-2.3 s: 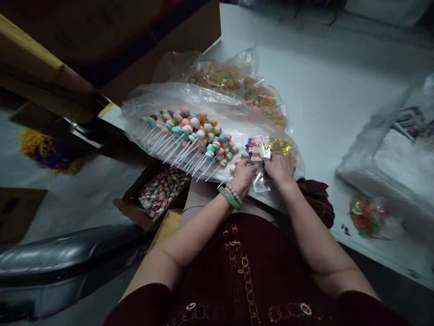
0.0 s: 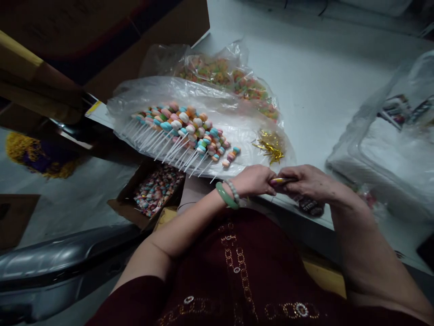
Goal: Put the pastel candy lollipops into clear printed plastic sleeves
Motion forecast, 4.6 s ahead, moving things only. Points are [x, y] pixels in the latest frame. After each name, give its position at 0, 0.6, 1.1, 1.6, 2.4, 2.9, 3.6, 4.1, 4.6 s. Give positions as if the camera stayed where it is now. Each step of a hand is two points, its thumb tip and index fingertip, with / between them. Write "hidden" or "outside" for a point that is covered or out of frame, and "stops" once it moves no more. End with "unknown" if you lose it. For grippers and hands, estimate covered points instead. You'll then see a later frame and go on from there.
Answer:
stack of clear printed sleeves: [293, 188] [241, 178] [254, 160] [251, 155] [245, 151] stops
dark brown cloth: [306, 189] [306, 189] [306, 189] [306, 189] [297, 182] [298, 196] [279, 196] [318, 193] [322, 190]
left hand: [277, 191]/[273, 189] [247, 178]/[243, 176] [246, 185]/[247, 179] [240, 167]/[232, 149] [267, 183]/[266, 189] [296, 172]/[305, 176] [286, 183]/[284, 187] [272, 194]/[278, 179] [216, 170]/[217, 167]
right hand: [281, 188]/[281, 188] [243, 174]/[238, 175] [252, 159]/[252, 158] [253, 147]/[251, 140] [301, 186]/[307, 175] [298, 174]/[290, 174] [285, 184]/[283, 178] [340, 183]/[338, 175] [289, 186]/[281, 177]

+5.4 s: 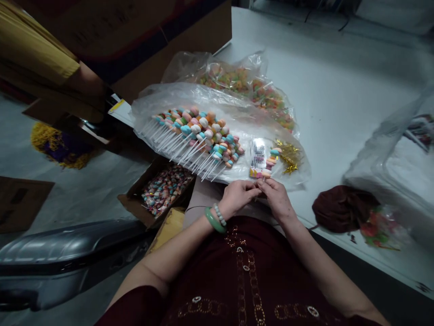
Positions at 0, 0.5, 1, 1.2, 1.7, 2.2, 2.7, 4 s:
pastel candy lollipop: [271, 161] [275, 173] [279, 164] [271, 153] [268, 154] [266, 155] [267, 153] [261, 183]
clear printed plastic sleeve: hidden hidden [254, 158] [255, 163] [250, 174] [241, 167] [241, 169] [237, 165]
left hand: [260, 188]/[255, 194] [255, 163]/[251, 166] [251, 158]/[252, 162] [259, 171]/[256, 170] [258, 172]/[255, 173] [255, 169]/[253, 172] [255, 167]/[251, 170] [251, 165]/[249, 167]
right hand: [258, 180]/[256, 187] [276, 194]/[274, 202] [276, 184]/[273, 186] [265, 174]/[263, 175] [262, 172]/[259, 175] [258, 176]/[258, 179] [257, 174]/[259, 176] [277, 200]/[270, 192]

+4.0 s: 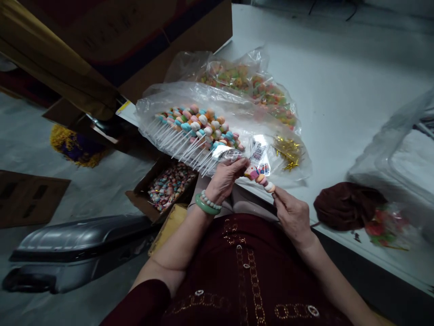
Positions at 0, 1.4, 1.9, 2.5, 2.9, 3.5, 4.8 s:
pastel candy lollipop: [260, 179] [252, 174] [251, 174] [250, 175] [249, 172] stops
left hand: [248, 160]/[246, 162] [253, 164]/[254, 168] [248, 162]/[249, 167] [248, 163]/[248, 171] [245, 160]/[247, 171] [239, 156]/[243, 164] [240, 155]/[239, 161]
right hand: [275, 196]/[268, 188] [259, 190]/[254, 189] [260, 188]/[254, 184] [258, 190]/[254, 192] [258, 187]/[252, 186] [259, 189]/[252, 182] [257, 184]/[251, 179]

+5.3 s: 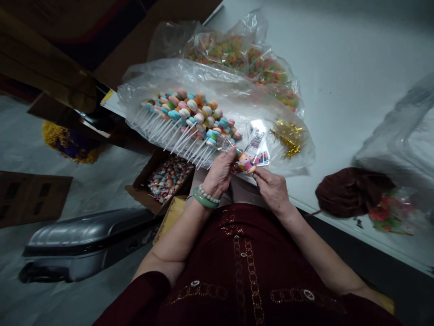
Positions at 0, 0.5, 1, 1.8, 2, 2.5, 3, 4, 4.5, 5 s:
pastel candy lollipop: [244, 161] [241, 168] [240, 161] [243, 159] [241, 157] [239, 155] [237, 148] [238, 148] [230, 154] [230, 158]
left hand: [239, 144]/[242, 150] [237, 143]/[241, 149] [250, 151]/[249, 152] [247, 149]/[245, 152] [252, 154]/[249, 155] [247, 152]/[245, 154] [252, 157]/[249, 171] [254, 161]/[253, 162] [245, 159]/[254, 164] [249, 159]/[255, 161]
right hand: [254, 174]/[247, 171] [249, 182]/[245, 183] [246, 176]/[246, 177] [251, 169]/[250, 179] [249, 169]/[253, 179] [254, 172]/[252, 178] [254, 178]/[251, 168] [250, 175]/[249, 173] [241, 174]/[248, 179] [248, 173]/[244, 171]

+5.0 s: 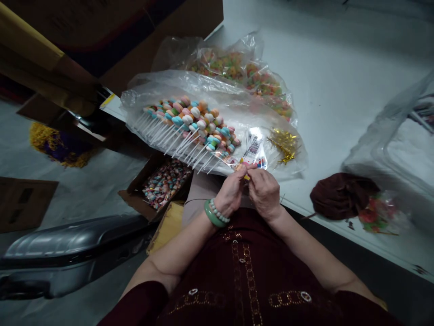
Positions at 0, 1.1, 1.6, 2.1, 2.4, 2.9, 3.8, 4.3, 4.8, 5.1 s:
pastel candy lollipop: [231, 162] [246, 161] [252, 161] [248, 158] [249, 157] [252, 223] [194, 192] hidden hidden hidden
clear printed plastic sleeve: [231, 162] [246, 161] [252, 161] [248, 158] [249, 157] [252, 223] [194, 192] hidden hidden hidden
gold twist tie: hidden [277, 152] [243, 170] [240, 171] [241, 171] [235, 206] [202, 187] hidden hidden hidden
left hand: [249, 163]/[255, 166] [243, 171]/[242, 180] [247, 173]/[242, 183] [243, 169]/[238, 179] [244, 169]/[239, 181] [237, 202]/[228, 204] [197, 200]/[202, 190] [168, 190]/[167, 181] [239, 165]/[245, 162] [239, 166]/[247, 157]
right hand: [248, 177]/[244, 175] [278, 154]/[274, 150] [247, 175]/[242, 164] [244, 176]/[244, 177] [242, 175]/[246, 173] [237, 208]/[237, 211] [198, 191]/[201, 199] [258, 156]/[268, 153] [253, 155]/[256, 153] [254, 153]/[258, 147]

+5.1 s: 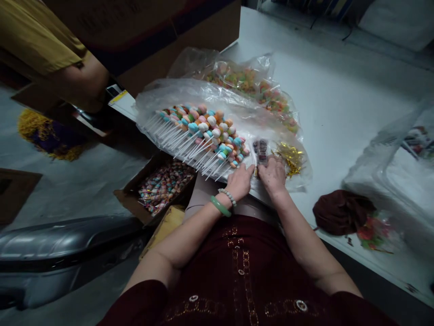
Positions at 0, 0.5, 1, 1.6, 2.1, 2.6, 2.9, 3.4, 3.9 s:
stack of clear printed sleeves: [261, 154] [269, 151] [260, 162] [267, 161] [267, 161] [264, 162] stops
clear printed plastic sleeve: hidden hidden hidden hidden [264, 170] [250, 170] [247, 174] [210, 192] [178, 196]
left hand: [248, 176]/[255, 168] [246, 175]/[253, 166] [244, 173]/[249, 168] [255, 167]/[258, 166] [269, 171]/[269, 178] [256, 169]/[248, 176] [251, 168]/[243, 177] [213, 186]/[212, 187] [185, 193]/[183, 195]
right hand: [262, 165]/[265, 159] [272, 163]/[271, 160] [263, 166]/[264, 165] [274, 168]/[272, 168] [271, 168]/[270, 173] [265, 168]/[260, 178] [261, 175]/[255, 182] [228, 190]/[227, 195] [229, 203]/[227, 205]

